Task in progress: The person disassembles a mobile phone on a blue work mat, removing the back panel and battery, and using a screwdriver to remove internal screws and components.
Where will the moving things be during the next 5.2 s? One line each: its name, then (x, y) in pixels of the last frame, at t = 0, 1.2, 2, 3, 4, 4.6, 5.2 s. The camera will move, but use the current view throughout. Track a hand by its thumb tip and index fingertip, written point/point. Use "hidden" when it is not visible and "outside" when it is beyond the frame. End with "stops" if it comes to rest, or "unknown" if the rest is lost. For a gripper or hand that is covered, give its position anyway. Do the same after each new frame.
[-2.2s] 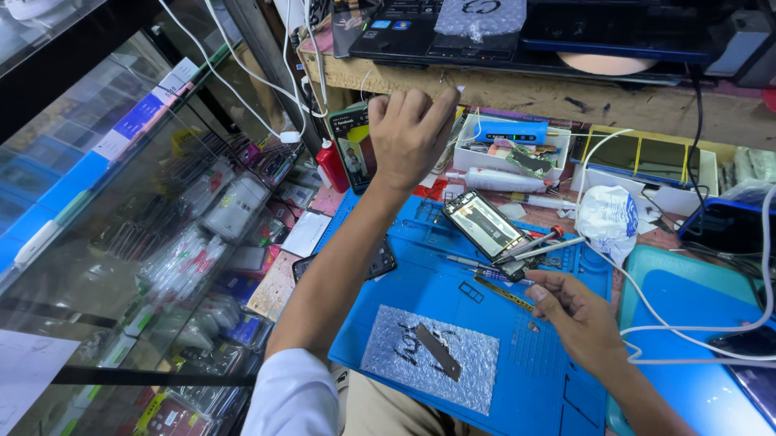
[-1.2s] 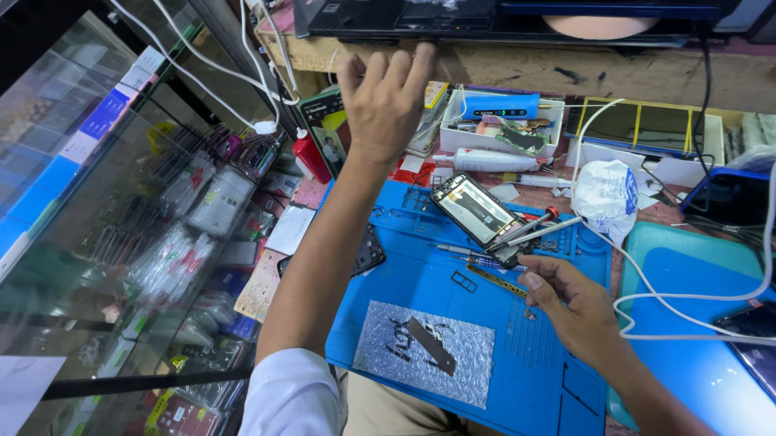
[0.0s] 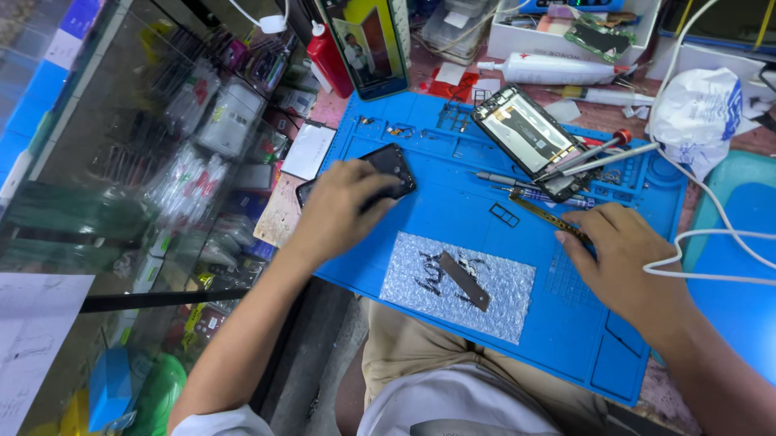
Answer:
black phone body with cracked screen: (531, 138) (531, 138) (492, 132) (550, 141) hidden (588, 162) (575, 162)
red-capped screwdriver: (589, 154) (589, 154) (589, 154) hidden (670, 173) hidden hidden
left hand: (394, 208)/(401, 182) (500, 75)/(512, 54) (449, 113)/(450, 104) (517, 134)/(511, 116) unknown
right hand: (563, 236)/(571, 218) (566, 237)/(574, 226) (554, 228)/(560, 219) (611, 180)/(613, 173) (632, 211)/(679, 178) (614, 164)/(642, 133) (599, 164)/(613, 155)

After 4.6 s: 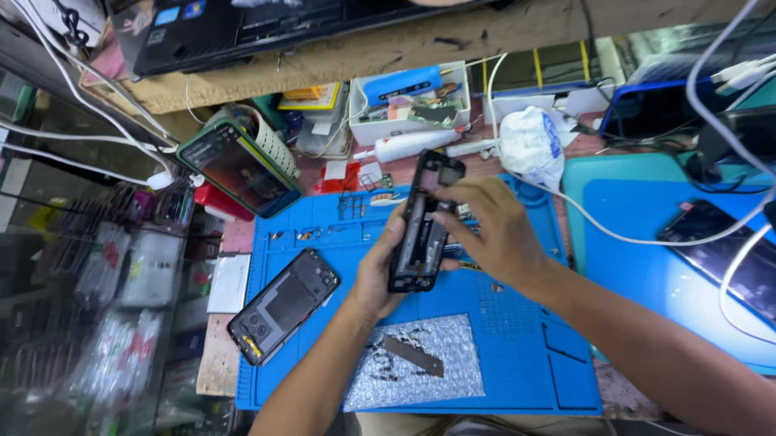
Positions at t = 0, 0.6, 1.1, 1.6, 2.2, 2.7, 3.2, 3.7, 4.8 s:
black phone body with cracked screen: (424, 222) (414, 227) (423, 239) (433, 224) (414, 242) (417, 253) (419, 264) (424, 267) (404, 239)
left hand: (397, 214)/(431, 193) (382, 235)/(409, 204) (410, 263)/(422, 214) (411, 277)/(424, 222) (399, 262)/(417, 226) (391, 249)/(423, 238) (394, 258)/(423, 253) (393, 256)/(423, 260) (389, 253)/(408, 219)
right hand: (442, 217)/(444, 187) (429, 224)/(433, 213) (437, 228)/(442, 214) (439, 240)/(442, 228) (433, 261)/(434, 248) (425, 265)/(432, 247) (424, 277)/(438, 271) (427, 278)/(436, 270) (408, 290)/(407, 252)

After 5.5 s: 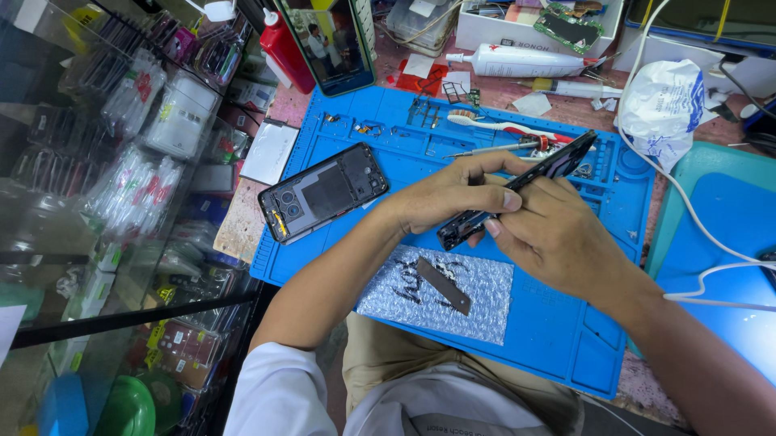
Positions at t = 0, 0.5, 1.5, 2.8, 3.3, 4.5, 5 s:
black phone body with cracked screen: (519, 188) (520, 185) (501, 155) (510, 175) (491, 137) (351, 105) (435, 296)
dark utility knife blade: (444, 286) (444, 286) (444, 286) (444, 286) (444, 286) (450, 261) (537, 141)
left hand: (516, 201)/(540, 179) (519, 196)/(537, 177) (490, 140)/(524, 137) (489, 143)/(523, 174) (446, 104)/(518, 125) (371, 175)/(298, 91) (415, 334)/(435, 238)
right hand: (491, 233)/(497, 232) (496, 236)/(490, 237) (502, 209)/(527, 178) (509, 205)/(514, 202) (517, 195)/(524, 191) (453, 279)/(462, 269) (558, 154)/(560, 143)

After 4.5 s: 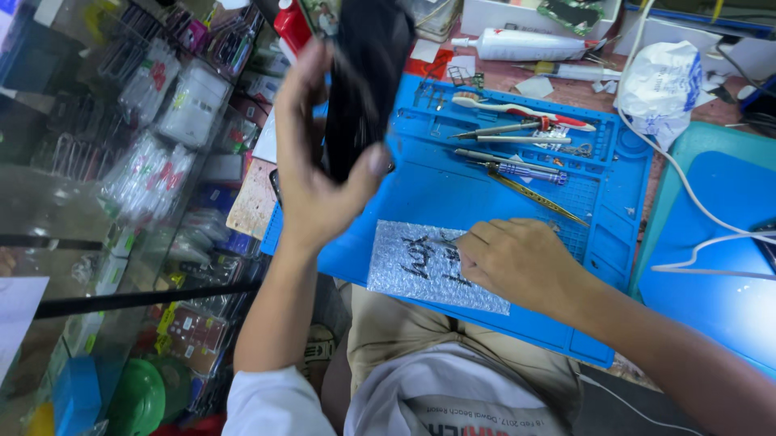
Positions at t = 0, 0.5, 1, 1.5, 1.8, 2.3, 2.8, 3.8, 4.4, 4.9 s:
black phone body with cracked screen: (364, 79) (441, 266) (340, 250) (489, 264) (490, 252) (489, 224) (469, 217) (484, 261) (467, 228) (475, 235)
bubble wrap pouch with black writing: (430, 264) (430, 264) (450, 299) (489, 333) (447, 290) (446, 261) (472, 182) stops
dark utility knife blade: (457, 242) (547, 125) hidden hidden hidden hidden hidden (576, 122) stops
left hand: (383, 149)/(312, 63) (424, 310)/(445, 213) (361, 285)/(318, 222) (478, 311)/(495, 243) (474, 305)/(503, 230) (466, 269)/(476, 188) (454, 264)/(455, 174) (454, 270)/(461, 212) (450, 224)/(436, 173) (530, 111)/(544, 103)
right hand: (460, 259)/(469, 248) (566, 133)/(568, 124) (464, 274)/(460, 256) (592, 134)/(602, 114) (571, 130)/(578, 118) (556, 144)/(565, 134) (590, 110)/(598, 104) (588, 125)/(605, 100) (556, 327)/(554, 309) (601, 299)/(605, 286)

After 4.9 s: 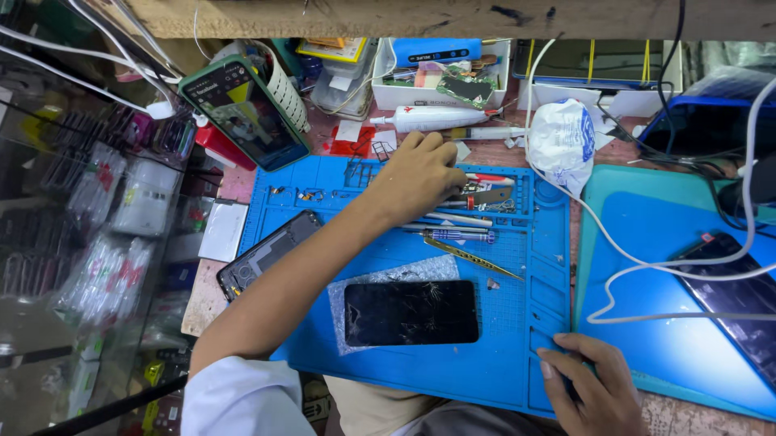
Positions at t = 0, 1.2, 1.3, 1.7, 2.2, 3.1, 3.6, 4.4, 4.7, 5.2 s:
black phone body with cracked screen: (411, 312) (411, 312) (411, 312) (411, 312) (421, 317) (408, 304) (405, 304) (395, 312) (406, 309) (394, 311)
silver precision knife: (443, 228) (443, 228) (443, 228) (443, 228) (443, 228) (427, 225) (413, 221) (417, 288) (487, 249) (487, 242)
left hand: (452, 191)/(463, 183) (421, 122)/(415, 119) (431, 89)/(426, 85) (417, 109)/(426, 92) (405, 356)/(389, 286) (393, 350)/(362, 286) (393, 347)/(362, 280) (374, 313)/(372, 308) (380, 319)/(359, 302) (393, 353)/(388, 293)
right hand: (547, 366)/(547, 354) (543, 367)/(543, 354) (544, 366)/(544, 353) (552, 361)/(554, 345) outside/(547, 414) (440, 241)/(438, 229) (417, 244)/(417, 229) (420, 312)/(407, 294) (470, 273)/(471, 257) (478, 267)/(480, 246)

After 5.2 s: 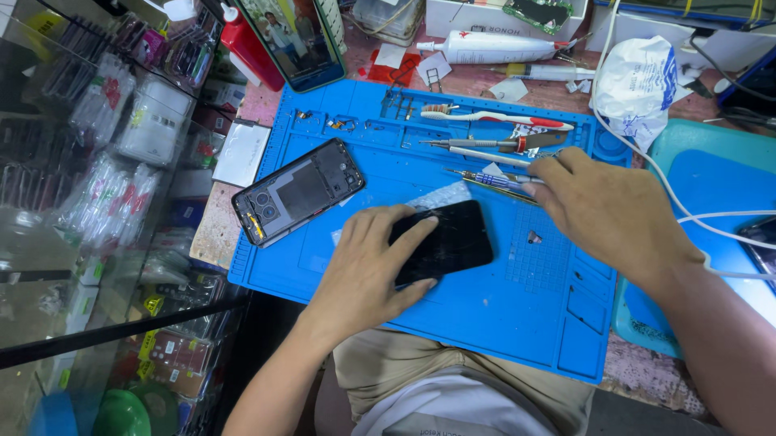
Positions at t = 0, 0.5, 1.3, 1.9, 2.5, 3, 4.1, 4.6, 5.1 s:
black phone body with cracked screen: (432, 243) (427, 243) (425, 244) (428, 244) (413, 220) (393, 224) (397, 228) (389, 218) (391, 218)
bubble wrap pouch with black writing: (430, 200) (415, 202) (412, 202) (415, 203) (388, 188) (384, 199) (385, 197) (389, 186) (385, 183)
silver precision knife: (531, 180) (554, 186) (548, 183) (484, 198) (579, 196) (572, 206) (551, 216) (541, 237) (473, 233)
left hand: (430, 286)/(430, 221) (435, 285)/(423, 235) (434, 282)/(421, 234) (433, 284)/(422, 233) (407, 244)/(421, 187) (416, 259)/(442, 224) (436, 271)/(451, 243) (430, 253)/(451, 230) (425, 254)/(445, 233)
right hand: (530, 201)/(533, 178) (511, 216)/(488, 194) (493, 209)/(481, 189) (491, 203)/(482, 196) (518, 220)/(497, 199) (508, 241)/(490, 221) (491, 247)/(483, 236) (501, 253)/(477, 228) (475, 249)/(475, 234)

